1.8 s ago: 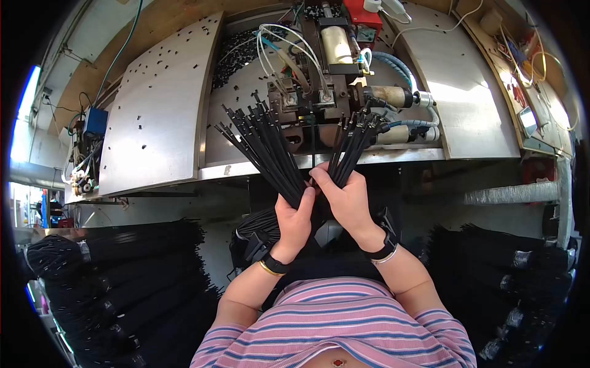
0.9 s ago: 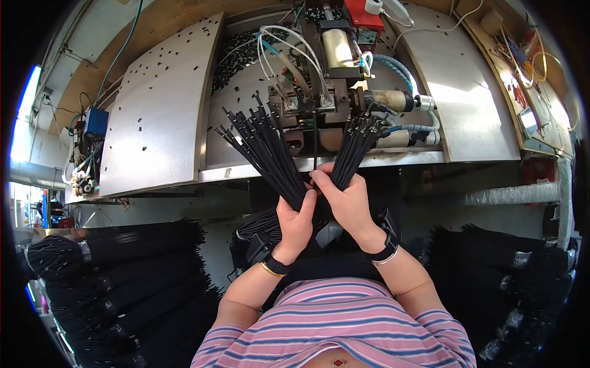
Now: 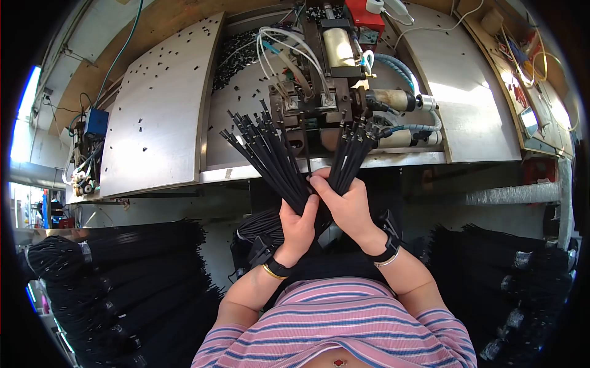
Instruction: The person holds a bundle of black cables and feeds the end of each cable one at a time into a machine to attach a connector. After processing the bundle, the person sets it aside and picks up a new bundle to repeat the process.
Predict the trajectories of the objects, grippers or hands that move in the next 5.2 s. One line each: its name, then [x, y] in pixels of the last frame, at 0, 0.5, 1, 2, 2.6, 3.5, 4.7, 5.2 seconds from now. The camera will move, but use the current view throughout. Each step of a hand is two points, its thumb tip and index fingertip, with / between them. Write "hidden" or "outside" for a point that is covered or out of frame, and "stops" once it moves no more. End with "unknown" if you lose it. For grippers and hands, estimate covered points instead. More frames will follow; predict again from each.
bundle of black cables: [275, 161] [275, 160] [279, 147] [284, 153] [268, 158] [274, 159] [262, 150] [284, 145]
bundle of black cables: [350, 155] [351, 153] [360, 137] [357, 148] [344, 154] [352, 151] [340, 140] [347, 134]
left hand: [313, 198]/[306, 183] [314, 197]/[309, 187] [321, 181]/[316, 175] [323, 190]/[318, 174] [306, 195]/[302, 182] [315, 195]/[310, 184] [303, 187]/[300, 180] [319, 185]/[315, 168]
right hand: [316, 181]/[313, 179] [319, 177]/[315, 179] [325, 163]/[320, 163] [325, 172]/[323, 171] [313, 173]/[310, 180] [319, 175]/[315, 178] [307, 162]/[303, 167] [319, 164]/[317, 166]

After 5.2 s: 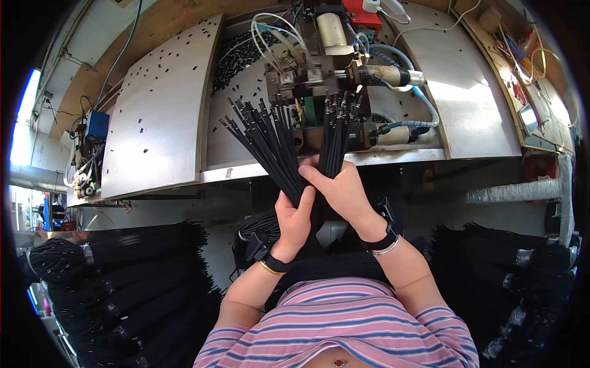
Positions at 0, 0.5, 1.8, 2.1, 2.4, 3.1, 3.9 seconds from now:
bundle of black cables: [274, 150] [262, 164] [244, 161] [247, 162] [255, 176] [238, 175] [233, 177]
bundle of black cables: [336, 138] [339, 155] [312, 149] [302, 150] [315, 164] [292, 160] [291, 163]
left hand: [309, 189]/[305, 172] [301, 200]/[299, 197] [282, 198]/[282, 194] [282, 198]/[280, 189] [289, 212]/[284, 196] [272, 212]/[268, 195] [268, 211]/[266, 201]
right hand: [306, 169]/[306, 170] [306, 179]/[303, 180] [283, 174]/[281, 176] [275, 174]/[275, 176] [282, 189]/[282, 189] [264, 188]/[265, 187] [263, 186]/[264, 189]

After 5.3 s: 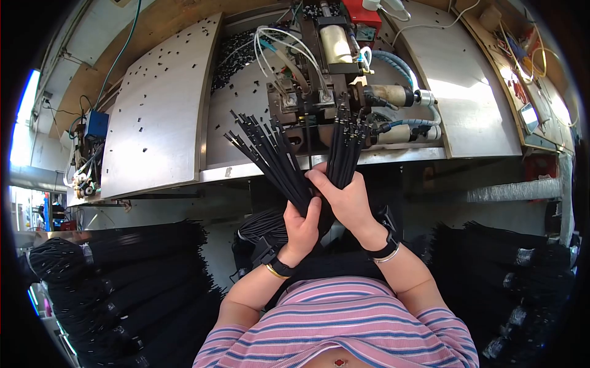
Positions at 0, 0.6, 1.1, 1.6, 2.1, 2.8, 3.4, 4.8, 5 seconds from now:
bundle of black cables: [278, 164] [278, 157] [281, 156] [271, 151] [273, 151] [277, 160] [279, 163] [273, 155] [276, 157]
bundle of black cables: [345, 149] [346, 143] [344, 142] [349, 138] [342, 136] [353, 149] [358, 153] [347, 138] [347, 146]
left hand: [315, 199]/[309, 182] [316, 195]/[312, 181] [319, 194]/[315, 181] [313, 188]/[310, 181] [312, 188]/[309, 179] [316, 196]/[313, 188] [319, 199]/[316, 192] [313, 189]/[310, 181] [316, 195]/[313, 186]
right hand: [313, 175]/[310, 176] [316, 167]/[314, 172] [315, 175]/[314, 174] [316, 162]/[314, 165] [311, 164]/[310, 165] [321, 174]/[318, 173] [328, 177]/[321, 172] [317, 164]/[317, 165] [317, 173]/[318, 171]

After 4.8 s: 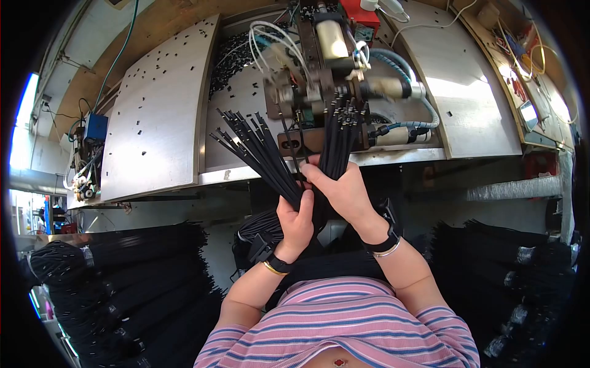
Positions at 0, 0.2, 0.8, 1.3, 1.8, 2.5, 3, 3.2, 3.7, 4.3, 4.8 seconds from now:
bundle of black cables: [266, 159] [269, 162] [267, 154] [277, 156] [267, 148] [212, 179] [213, 172] [223, 163] [332, 157] [329, 165] [308, 161]
bundle of black cables: [338, 139] [339, 147] [339, 139] [344, 147] [342, 136] [281, 154] hidden hidden hidden hidden hidden
left hand: [308, 191]/[304, 184] [311, 197]/[308, 188] [308, 190]/[307, 182] [312, 194]/[314, 180] [303, 186]/[308, 179] [251, 189]/[260, 187] [250, 189]/[264, 190] [262, 182]/[274, 184] [343, 191]/[343, 187] [356, 203]/[359, 199] [343, 193]/[346, 188]
right hand: [310, 167]/[310, 167] [310, 175]/[311, 173] [312, 164]/[311, 167] [314, 175]/[313, 172] [312, 160]/[310, 163] [278, 178]/[284, 169] [299, 187]/[315, 170] [294, 177]/[307, 160] [336, 174]/[335, 169] [359, 192]/[357, 188] [350, 172]/[344, 175]

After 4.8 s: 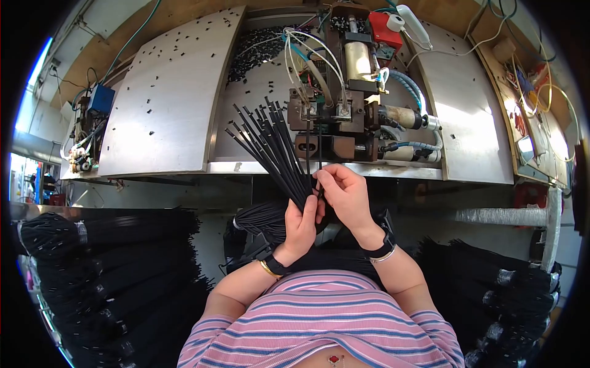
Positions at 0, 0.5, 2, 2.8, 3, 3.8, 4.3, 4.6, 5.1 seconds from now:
bundle of black cables: [280, 156] [293, 153] [310, 158] [320, 167] [320, 164] [327, 161] [321, 153] [325, 150] [321, 147]
small bundle of black cables: hidden hidden [379, 161] [385, 169] [384, 164] [389, 165] [388, 154] stops
left hand: [312, 197]/[317, 193] [321, 194]/[323, 185] [339, 201]/[338, 192] [346, 210]/[347, 200] [347, 206]/[347, 194] [352, 203]/[356, 197] [350, 196]/[352, 192] [353, 197]/[355, 187] [348, 193]/[351, 183]
right hand: [322, 175]/[315, 177] [326, 178]/[321, 179] [349, 170]/[342, 176] [356, 181]/[350, 180] [355, 177]/[347, 180] [361, 180]/[354, 181] [362, 170]/[355, 174] [360, 170]/[353, 173] [361, 164]/[353, 169]

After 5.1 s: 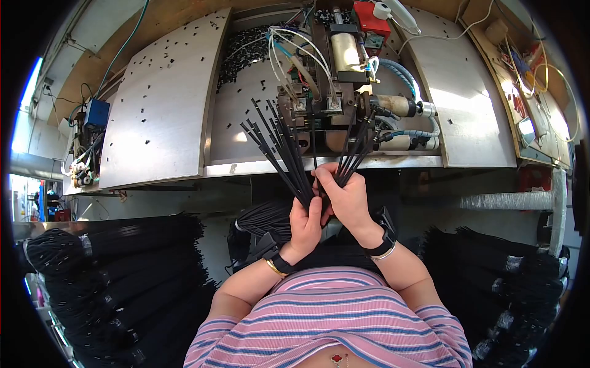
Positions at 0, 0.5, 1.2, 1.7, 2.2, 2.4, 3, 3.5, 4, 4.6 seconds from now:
bundle of black cables: [284, 156] [287, 154] [284, 155] [288, 165] [281, 158] [284, 156] [285, 149] [290, 146] [305, 166] [306, 163]
small bundle of black cables: [352, 153] [347, 151] [353, 149] [353, 162] [349, 150] [350, 147] [361, 144] [357, 140] [369, 163] [370, 156]
left hand: [315, 198]/[318, 188] [316, 195]/[321, 186] [313, 197]/[316, 185] [316, 207]/[320, 193] [312, 200]/[315, 187] [313, 200]/[316, 187] [317, 191]/[322, 184] [321, 188]/[326, 178] [332, 208]/[337, 194] [332, 204]/[337, 193]
right hand: [321, 171]/[315, 175] [316, 172]/[312, 174] [319, 170]/[314, 177] [319, 181]/[314, 184] [316, 170]/[311, 178] [317, 171]/[313, 177] [327, 164]/[320, 169] [327, 160]/[321, 166] [340, 183]/[333, 183] [341, 178]/[333, 182]

